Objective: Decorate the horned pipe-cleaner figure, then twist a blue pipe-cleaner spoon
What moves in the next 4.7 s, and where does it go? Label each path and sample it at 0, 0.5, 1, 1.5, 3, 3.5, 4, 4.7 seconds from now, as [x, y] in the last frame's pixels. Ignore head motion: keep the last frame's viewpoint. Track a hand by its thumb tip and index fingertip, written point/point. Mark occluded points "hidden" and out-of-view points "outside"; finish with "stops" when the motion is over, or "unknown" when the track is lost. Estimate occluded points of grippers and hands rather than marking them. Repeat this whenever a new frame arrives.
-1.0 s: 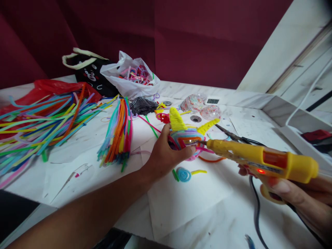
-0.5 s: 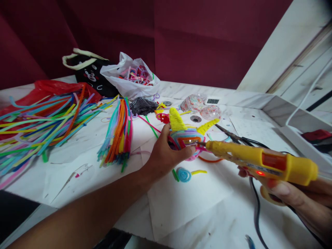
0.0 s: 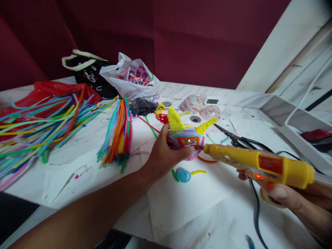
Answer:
horned pipe-cleaner figure: [185, 138] [186, 138] [185, 138] [186, 138] [185, 138] [185, 138] [178, 129] [179, 131]
yellow hot glue gun: [254, 163] [257, 160] [257, 160] [257, 160] hidden hidden hidden [222, 154]
short pink pipe cleaner: [199, 149] [204, 150] [204, 150] [202, 150] [204, 150] [205, 149] [197, 136] [200, 139]
left hand: [195, 147]/[182, 130] [196, 148]/[184, 131] [196, 148]/[182, 131] [196, 148]/[182, 131] [196, 149]/[182, 131] [195, 146]/[183, 129] [186, 133]/[173, 123] [190, 136]/[176, 124]
right hand: [261, 188]/[244, 165] [267, 185]/[251, 167] unknown

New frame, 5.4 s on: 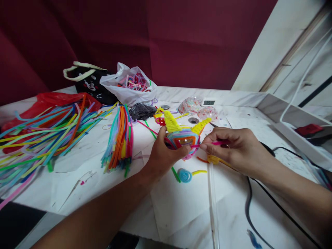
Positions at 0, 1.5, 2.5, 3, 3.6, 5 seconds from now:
short pink pipe cleaner: [205, 145] [193, 141] [193, 141] [192, 141] [191, 142] [194, 143]
left hand: [192, 145]/[178, 130] [192, 146]/[179, 133] [191, 146]/[179, 132] [194, 147]/[178, 131] [192, 147]/[178, 132] [192, 148]/[171, 126]
right hand: [200, 149]/[204, 150] [195, 140]/[194, 141] [195, 141]/[196, 143] [193, 141]/[193, 143] [194, 143]/[192, 145] [194, 144]/[193, 146]

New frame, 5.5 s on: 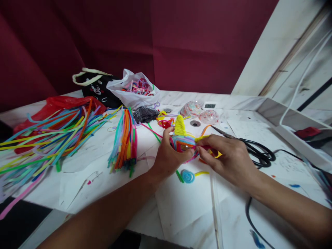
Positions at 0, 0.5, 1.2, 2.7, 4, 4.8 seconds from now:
horned pipe-cleaner figure: [183, 142] [184, 143] [181, 142] [203, 138] [203, 141] [208, 132]
short pink pipe cleaner: [199, 147] [196, 147] [190, 145] [216, 135] hidden [231, 125]
left hand: [194, 150]/[175, 130] [193, 150]/[175, 130] [190, 148]/[173, 128] [207, 140]/[184, 123] unknown
right hand: [200, 148]/[198, 148] [198, 150]/[196, 151] [196, 149]/[192, 147] [215, 146]/[213, 143] [217, 145]/[212, 145] [219, 136]/[214, 134]

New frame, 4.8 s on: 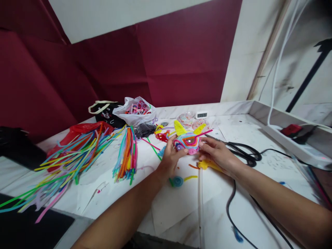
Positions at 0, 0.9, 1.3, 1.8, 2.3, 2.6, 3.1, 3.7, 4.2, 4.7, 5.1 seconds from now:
yellow hot glue gun: [209, 165] [209, 165] [209, 165] [209, 165] [209, 165] [209, 165] [209, 165] [209, 161] [208, 162] [209, 161] [214, 150]
short pink pipe cleaner: [204, 133] [202, 130] [201, 130] [200, 132] [201, 135] [199, 133] [202, 140] [196, 133] [193, 130] stops
left hand: [189, 149]/[179, 136] [188, 147]/[178, 132] [189, 149]/[180, 132] [188, 149]/[180, 134] [187, 150]/[179, 136] [186, 149]/[179, 137] [190, 156]/[182, 140] [186, 150]/[176, 137] [184, 148]/[173, 136] stops
right hand: [196, 143]/[196, 142] [198, 141]/[198, 144] [196, 142]/[198, 145] [195, 144]/[198, 144] [194, 147]/[199, 148] [196, 146]/[199, 143] [202, 142]/[204, 137] [212, 154]/[210, 156] [220, 167]/[212, 160] [218, 166]/[210, 153] [224, 159]/[217, 147]

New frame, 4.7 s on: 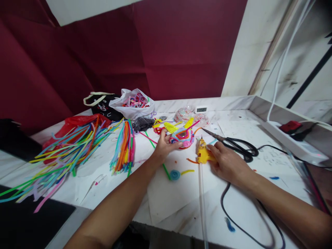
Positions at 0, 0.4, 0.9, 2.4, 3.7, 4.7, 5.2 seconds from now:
horned pipe-cleaner figure: [182, 137] [180, 137] [179, 136] [179, 134] [175, 130] [179, 135] [179, 136]
yellow hot glue gun: [206, 156] [212, 145] [206, 155] [207, 159] stops
black-handled scissors: [224, 141] [224, 141] [224, 141] hidden [214, 142] stops
short pink pipe cleaner: [193, 125] [192, 125] [189, 122] [192, 120] [187, 117] [193, 124] [194, 125]
short orange pipe cleaner: [198, 130] [198, 130] [198, 130] hidden [186, 135] stops
left hand: [183, 144]/[173, 131] [182, 143]/[172, 131] [179, 139]/[171, 129] [180, 138]/[172, 127] [174, 135]/[173, 127] [175, 136]/[179, 129] [175, 136]/[180, 131]
right hand: [215, 160]/[208, 148] [221, 154]/[215, 143] [211, 162]/[208, 153] unknown

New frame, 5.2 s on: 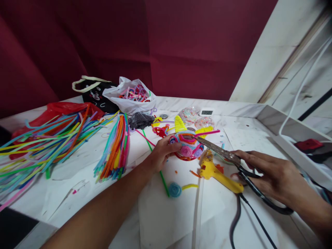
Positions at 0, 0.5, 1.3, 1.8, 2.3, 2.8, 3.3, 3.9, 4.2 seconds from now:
horned pipe-cleaner figure: [187, 144] [187, 146] [187, 144] [185, 142] [185, 140] [186, 142] [191, 148] [187, 143] [182, 137]
black-handled scissors: [236, 161] [237, 162] [234, 162] [232, 162] [242, 159] [244, 152] [278, 172] stops
short pink pipe cleaner: [208, 133] [209, 138] [209, 139] [206, 132] [203, 128] [201, 136] [206, 144] [219, 132] hidden
left hand: [183, 144]/[187, 137] [184, 146]/[187, 140] [184, 145]/[186, 139] [183, 145]/[184, 135] [184, 147]/[183, 130] [187, 150]/[180, 126] [189, 159]/[184, 129] [185, 150]/[180, 129] [179, 143]/[177, 130]
right hand: [236, 176]/[231, 157] [240, 173]/[232, 155] [240, 169]/[231, 155] [229, 174]/[225, 154] [234, 165]/[229, 152] [243, 159]/[248, 152] [221, 153]/[214, 143] [224, 139]/[217, 134] [206, 146]/[206, 136]

